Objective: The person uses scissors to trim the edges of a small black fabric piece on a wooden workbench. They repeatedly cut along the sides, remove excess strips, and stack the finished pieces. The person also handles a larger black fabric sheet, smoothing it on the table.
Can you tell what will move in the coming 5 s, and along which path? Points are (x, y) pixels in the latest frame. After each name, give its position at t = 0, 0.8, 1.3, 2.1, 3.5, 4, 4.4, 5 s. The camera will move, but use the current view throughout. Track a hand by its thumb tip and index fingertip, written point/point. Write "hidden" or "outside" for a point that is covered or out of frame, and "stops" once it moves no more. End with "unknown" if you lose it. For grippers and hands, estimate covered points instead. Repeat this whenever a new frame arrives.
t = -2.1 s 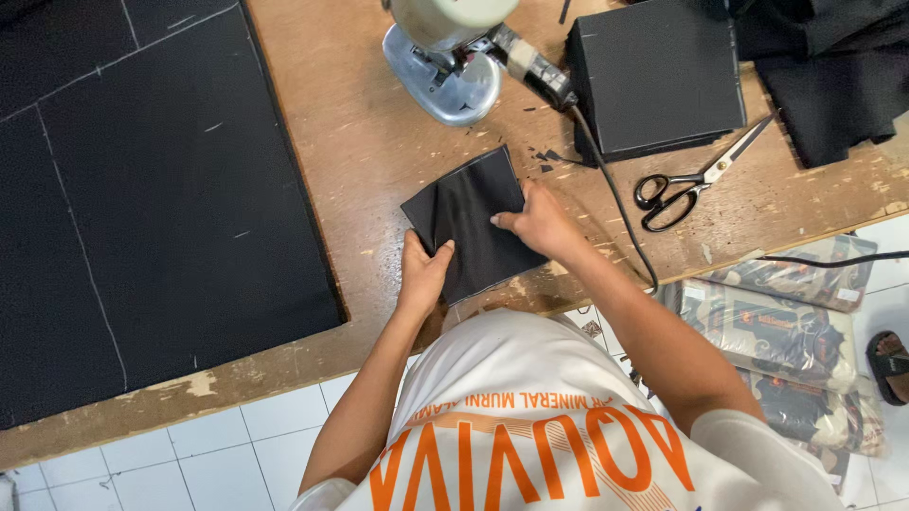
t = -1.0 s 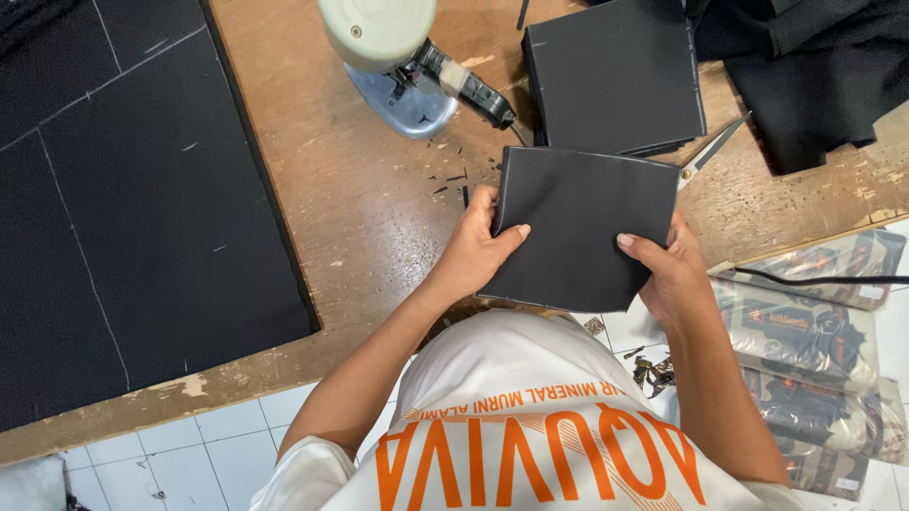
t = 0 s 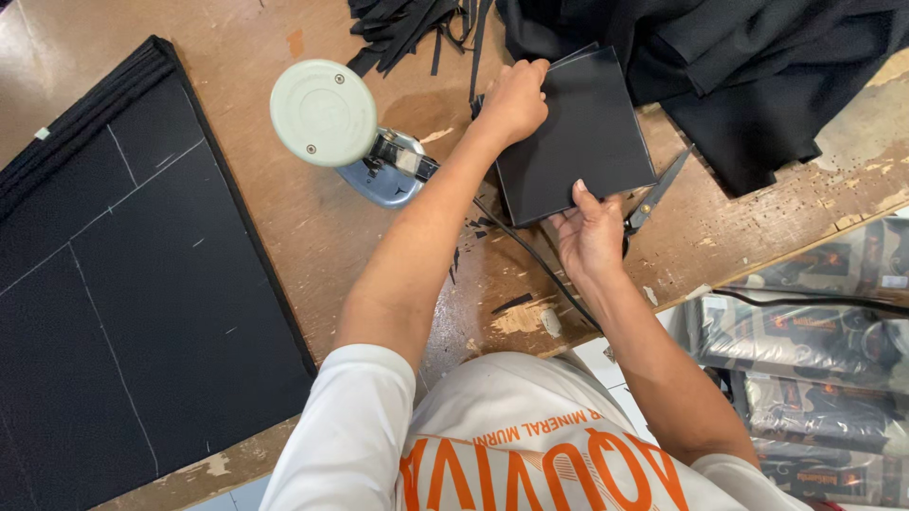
small black fabric piece: (574, 135) (567, 130) (562, 88) stops
large chalk-marked black fabric sheet: (128, 291) (128, 291) (128, 291) (128, 291) (128, 291) (128, 291) (175, 323) (203, 324)
left hand: (538, 93)/(546, 70) (544, 124)/(554, 59) (628, 98)/(630, 53) (284, 374)/(258, 384) (238, 381)/(243, 376) (231, 383)/(235, 386) (235, 389)/(221, 389) (255, 373)/(254, 370)
right hand: (577, 181)/(588, 171) (573, 180)/(579, 188) (668, 185)/(672, 174) (371, 299)/(368, 293) (274, 360)/(270, 346) (275, 356)/(270, 345) (281, 350)/(274, 344) (288, 340)/(284, 336)

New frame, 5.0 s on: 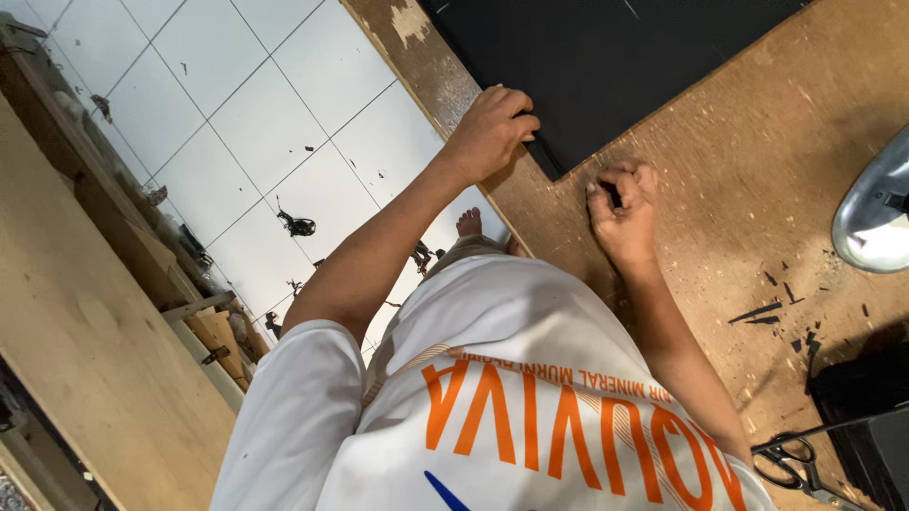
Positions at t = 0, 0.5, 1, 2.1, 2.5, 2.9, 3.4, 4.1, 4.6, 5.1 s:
large chalk-marked black fabric sheet: (604, 57) (610, 55) (624, 41) (620, 21) (620, 20) (623, 18) (620, 14) (623, 15) outside outside
left hand: (534, 138)/(534, 130) (530, 148)/(536, 126) (538, 137)/(539, 126) (532, 146)/(537, 130) (535, 136)/(537, 128) (525, 123)/(537, 123) (530, 119)/(545, 97) (488, 120)/(496, 71) (501, 43)/(508, 71) (510, 70)/(504, 76)
right hand: (593, 186)/(599, 181) (557, 186)/(569, 165) (568, 170)/(574, 168) (562, 170)/(573, 161) (570, 160)/(576, 159) (558, 166)/(577, 152) (606, 133)/(601, 132) (587, 167)/(578, 157) (605, 135)/(606, 136) (597, 165)/(588, 158)

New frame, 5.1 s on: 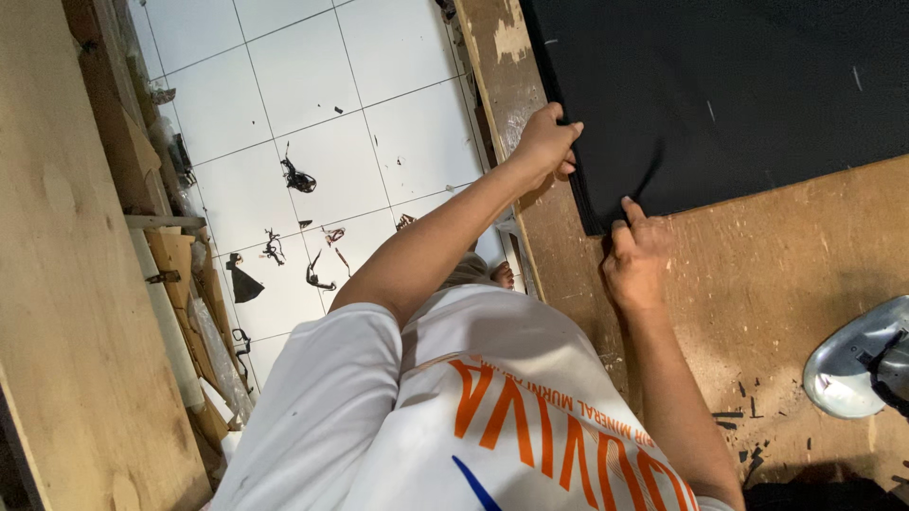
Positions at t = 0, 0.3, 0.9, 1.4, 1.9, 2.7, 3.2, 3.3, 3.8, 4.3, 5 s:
large chalk-marked black fabric sheet: (710, 92) (716, 97) (703, 101) (704, 60) outside outside stops
left hand: (580, 122)/(572, 125) (571, 132)/(548, 109) (537, 66)/(559, 48) (535, 62)/(545, 51) (528, 61)/(526, 54) (579, 145)/(619, 126) (573, 159)/(612, 157) (569, 161)/(610, 156) (568, 162)/(611, 147) (622, 142)/(668, 107) (609, 139)/(656, 120)
right hand: (627, 236)/(622, 227) (619, 238)/(615, 228) (613, 244)/(613, 235) (573, 164)/(583, 161) (565, 176)/(582, 174) (613, 72)/(676, 48) (748, 67)/(837, 46) (623, 109)/(673, 70) (590, 148)/(650, 120) (638, 168)/(687, 165) (573, 220)/(595, 215)

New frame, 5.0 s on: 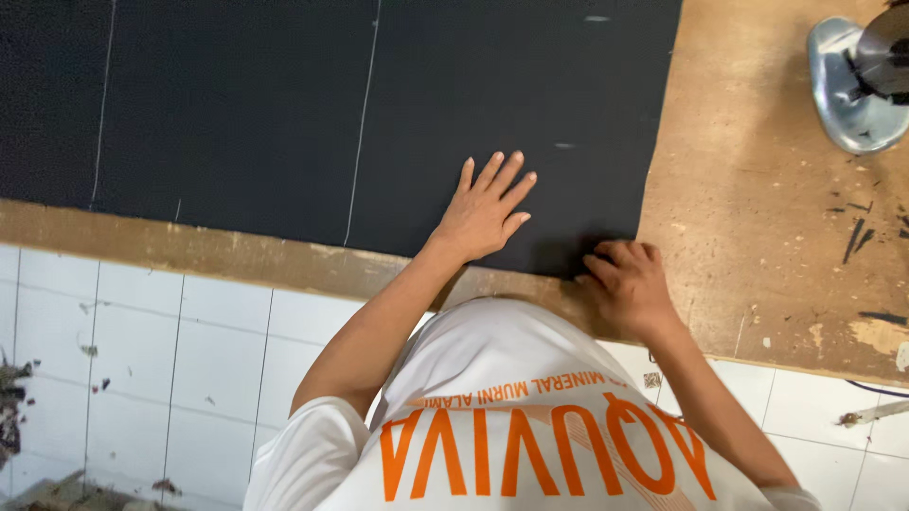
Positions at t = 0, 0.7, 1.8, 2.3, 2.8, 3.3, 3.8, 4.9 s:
large chalk-marked black fabric sheet: (348, 121) (348, 121) (478, 148) (492, 140) (498, 141) (499, 141) (502, 137) (497, 130)
left hand: (525, 215)/(529, 172) (545, 214)/(550, 164) (467, 266)/(456, 243) (467, 262)/(458, 244) (465, 252)/(457, 243) (462, 257)/(458, 244) (459, 251)/(457, 245) (409, 242)/(419, 228)
right hand: (583, 280)/(587, 259) (595, 282)/(589, 275) (574, 275)/(572, 261) (571, 268)/(578, 263) (574, 254)/(578, 251) (570, 276)/(581, 263) (574, 265)/(579, 263) (504, 253)/(497, 245)

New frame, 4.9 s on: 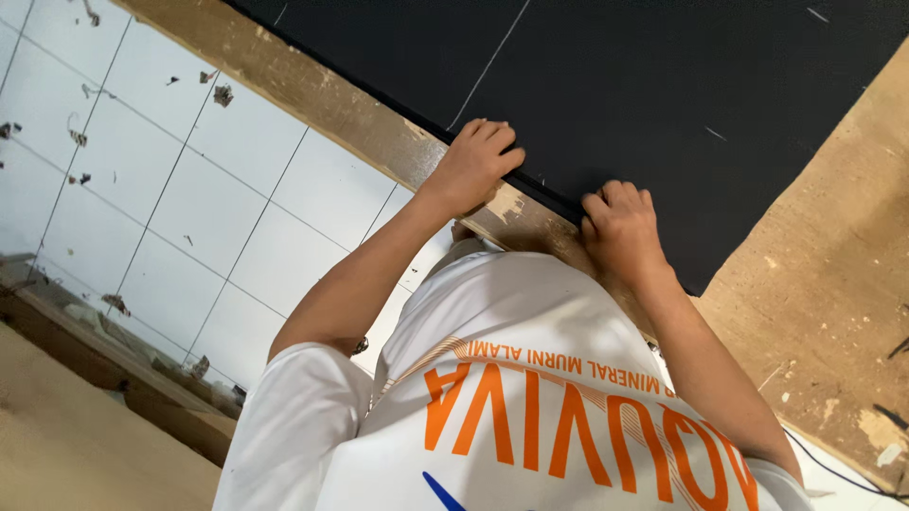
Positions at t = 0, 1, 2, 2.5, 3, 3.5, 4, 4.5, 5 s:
large chalk-marked black fabric sheet: (611, 92) outside stops
left hand: (500, 166)/(518, 156) (599, 200)/(621, 166) (589, 222)/(613, 201) (587, 228)/(611, 207) (584, 233)/(611, 209) (587, 228)/(618, 202) (600, 195)/(633, 170) (496, 102)/(487, 81) (405, 22)/outside
right hand: (586, 218)/(585, 207) (579, 136)/(596, 88) outside outside outside outside outside (599, 192)/(617, 141) (601, 146)/(636, 100)

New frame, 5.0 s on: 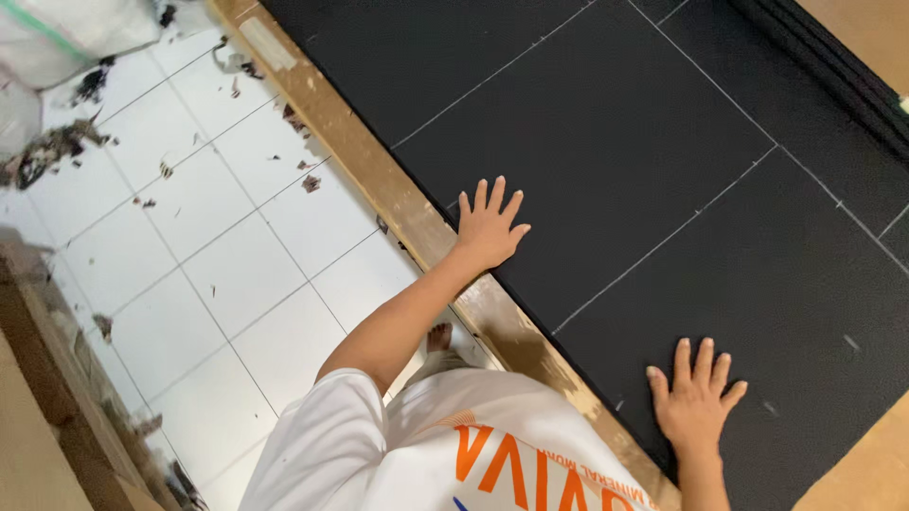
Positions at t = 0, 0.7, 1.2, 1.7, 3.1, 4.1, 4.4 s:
left hand: (524, 223)/(517, 187) (492, 131)/(486, 99) (531, 151)/(526, 114) (543, 196)/(553, 167) (717, 460)/(746, 442) (425, 155)/(422, 129) (420, 157)/(418, 130)
right hand: (652, 366)/(687, 340) (719, 396)/(765, 404) (803, 510)/outside outside outside (576, 335)/(600, 333) (569, 346)/(599, 348)

